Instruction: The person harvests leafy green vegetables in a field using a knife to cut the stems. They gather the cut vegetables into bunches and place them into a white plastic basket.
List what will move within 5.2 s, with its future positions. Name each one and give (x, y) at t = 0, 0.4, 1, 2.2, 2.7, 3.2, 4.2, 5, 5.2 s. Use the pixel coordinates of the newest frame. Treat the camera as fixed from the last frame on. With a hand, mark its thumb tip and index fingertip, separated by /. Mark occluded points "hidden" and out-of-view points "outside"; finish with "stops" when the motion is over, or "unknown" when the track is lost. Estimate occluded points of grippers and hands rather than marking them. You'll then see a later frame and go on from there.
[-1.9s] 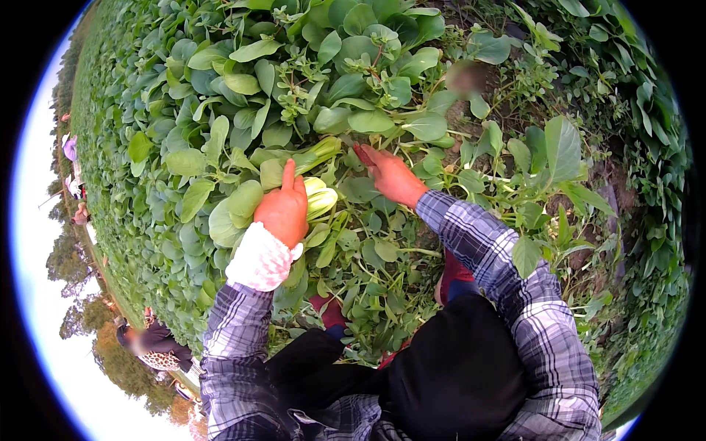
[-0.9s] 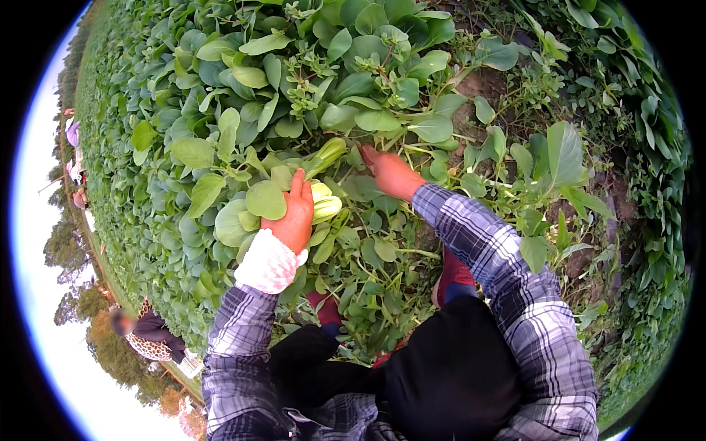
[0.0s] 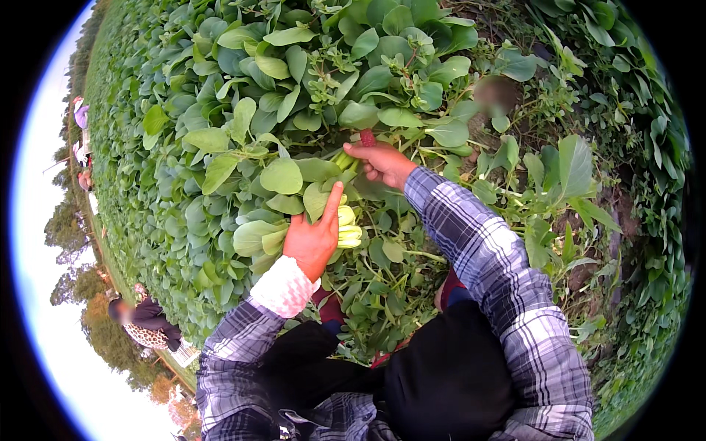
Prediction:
red-handled knife: (366, 136) (387, 136) (457, 158) hidden (378, 199) (353, 191) (363, 190) (367, 190) (373, 190)
large bunch of bok choy: (303, 234) (306, 250) (333, 297) (356, 251) (307, 236) (302, 255) (310, 254) (323, 261) (328, 257)
left hand: (319, 226)/(327, 199) (330, 243)/(338, 219) (350, 300)/(366, 270) (362, 275)/(379, 217) (330, 254)/(322, 208) (323, 264)/(319, 222) (327, 267)/(324, 224) (335, 263)/(333, 230) (341, 256)/(338, 226)
right hand: (345, 145)/(354, 151) (367, 152)/(374, 147) (432, 187)/(433, 169) (397, 251)/(383, 219) (446, 258)/(426, 226) (404, 210)/(385, 188) (388, 203)/(371, 187) (385, 198)/(365, 186) (393, 194)/(372, 184)

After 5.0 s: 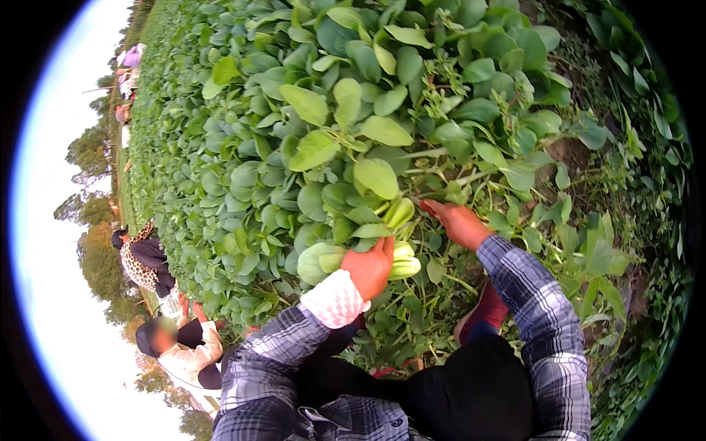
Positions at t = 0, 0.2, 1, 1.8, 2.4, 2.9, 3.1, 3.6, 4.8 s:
red-handled knife: (424, 206) (428, 208) (444, 187) (523, 219) (513, 223) (475, 204) (455, 198) (425, 208) (404, 206)
large bunch of bok choy: (364, 262) (369, 260) (363, 271) (412, 322) (416, 301) (392, 282) (368, 270) (348, 288) (349, 251)
left hand: (375, 268)/(384, 235) (382, 263)/(389, 233) (373, 267)/(384, 239) (416, 352)/(435, 295) (422, 340)/(433, 268) (391, 306)/(405, 234) (344, 265)/(382, 221) (332, 279)/(386, 237) (357, 255)/(367, 215)
right hand: (438, 218)/(423, 202) (446, 217)/(429, 202) (431, 214)/(430, 205) (480, 262)/(497, 229) (473, 273)/(476, 233) (449, 253)/(447, 220) (437, 248)/(434, 222) (429, 242)/(421, 227) (405, 220)/(411, 219)

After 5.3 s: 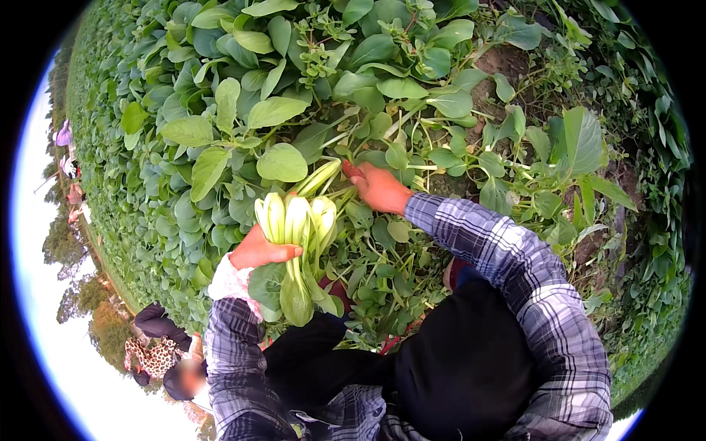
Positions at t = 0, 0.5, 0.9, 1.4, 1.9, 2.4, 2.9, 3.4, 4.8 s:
red-handled knife: (347, 168) (387, 122) (371, 201) (373, 200) (382, 193) (376, 192) (385, 179) (396, 168) (348, 215)
large bunch of bok choy: (292, 248) (279, 275) (283, 254) (345, 266) (371, 269) (354, 250) (338, 268) (297, 299) (315, 270)
left hand: (298, 251)/(299, 200) (266, 288)/(278, 207) (278, 262)/(282, 198) (371, 290)/(336, 220) (372, 296)/(365, 217) (354, 270)/(346, 225) (345, 295)/(345, 233) (302, 330)/(311, 226) (323, 291)/(320, 238)
right hand: (351, 184)/(357, 175) (369, 167)/(369, 152) (387, 256)/(372, 240) (376, 246)/(371, 229) (392, 206)/(390, 194) (398, 212)/(385, 193) (380, 205)/(382, 196) (400, 201)/(391, 185) (372, 234)/(358, 218)

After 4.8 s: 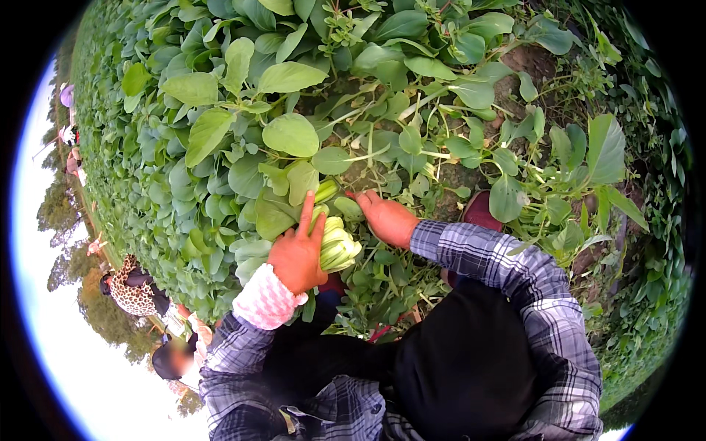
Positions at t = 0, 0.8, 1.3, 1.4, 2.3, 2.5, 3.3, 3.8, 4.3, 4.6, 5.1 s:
red-handled knife: (351, 195) (350, 186) (350, 181) (348, 181) (358, 160) (345, 166) (402, 164) (507, 136) (128, 372) (146, 408) (153, 423)
large bunch of bok choy: (312, 249) (306, 252) (309, 251) (307, 252) (291, 259) (293, 260) (284, 320) (218, 393) (217, 413) (213, 420) (216, 430)
left hand: (318, 272)/(320, 216) (312, 275)/(303, 222) (313, 270)/(304, 224) (313, 270)/(304, 225) (299, 281)/(286, 232) (300, 281)/(287, 233) (292, 355)/(275, 284) (236, 377)/(221, 354) (216, 407)/(201, 407) (244, 434)/(171, 399) outside/(183, 425)
right hand: (373, 218)/(361, 199) (378, 207)/(374, 195) (365, 198)/(364, 189) (364, 198)/(363, 189) (345, 182)/(351, 174) (332, 185)/(336, 185) (389, 182)/(390, 180) (467, 204)/(474, 147) (169, 402)/(164, 377) (193, 435)/(154, 394) (185, 435)/(161, 407)

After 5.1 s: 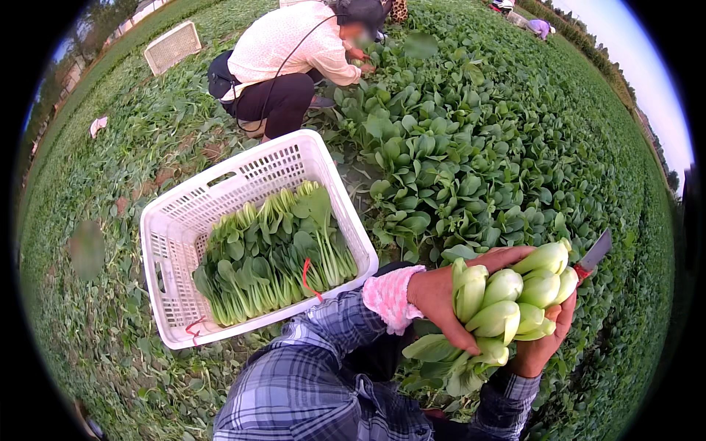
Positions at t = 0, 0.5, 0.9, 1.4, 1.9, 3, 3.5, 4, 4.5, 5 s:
red-handled knife: (585, 265) (414, 196) (297, 259) (292, 281) (280, 272) (465, 365) (465, 355) (464, 345) (446, 341) (443, 338)
large bunch of bok choy: (499, 311) (312, 260) (182, 256) (206, 249) (211, 245) hidden hidden hidden hidden hidden
small bunch of bok choy: hidden hidden hidden hidden hidden (450, 307) (450, 307) (444, 315) (438, 314) (433, 313)
left hand: (471, 353)/(533, 248) (302, 276)/(316, 233) (178, 249)/(175, 234) (217, 244)/(190, 246) (213, 233)/(195, 238) (488, 330)/(487, 333) (457, 330)/(461, 328) (446, 324)/(449, 317) (441, 322)/(443, 314) (436, 321)/(440, 313)
right hand: (555, 303)/(560, 269) (404, 226)/(395, 211) (296, 278)/(299, 270) (299, 293)/(297, 277) (295, 287)/(294, 272) (464, 373)/(464, 372) (432, 374)/(431, 369) (462, 352)/(460, 350) (443, 347)/(441, 348) (440, 345)/(440, 344)

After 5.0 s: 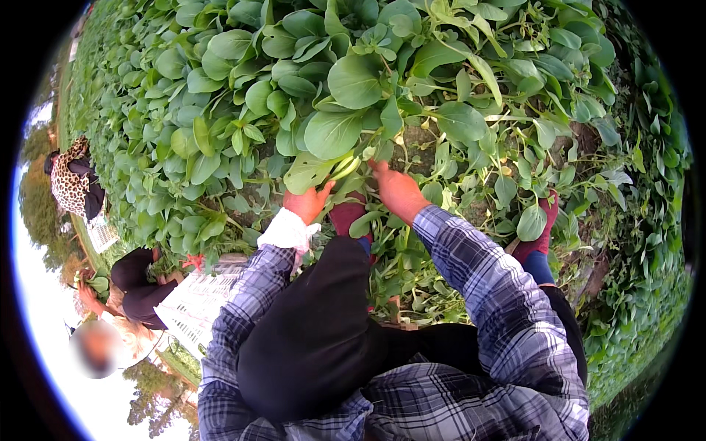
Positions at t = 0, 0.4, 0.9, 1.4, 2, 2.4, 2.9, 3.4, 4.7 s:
red-handled knife: (373, 165) (377, 167) (385, 167) (416, 164) (429, 174) (435, 200) (413, 130) (411, 130) (390, 131)
small bunch of bok choy: (328, 173) (324, 179) (353, 200) (390, 212) (397, 211) (396, 231) (359, 152) (349, 155) (328, 166)
left hand: (333, 182)/(324, 171) (327, 189)/(319, 178) (339, 217)/(344, 199) (412, 234)/(407, 188) (412, 230)/(416, 207) (404, 242)/(422, 219) (362, 145)/(377, 124) (346, 154)/(362, 130) (345, 173)/(348, 137)
right hand: (380, 178)/(384, 171) (384, 179)/(392, 172) (376, 182)/(380, 176) (418, 203)/(412, 184) (430, 210)/(424, 194) (442, 211)/(445, 205) (419, 149)/(421, 141) (419, 153)/(423, 145) (392, 137)/(392, 140)

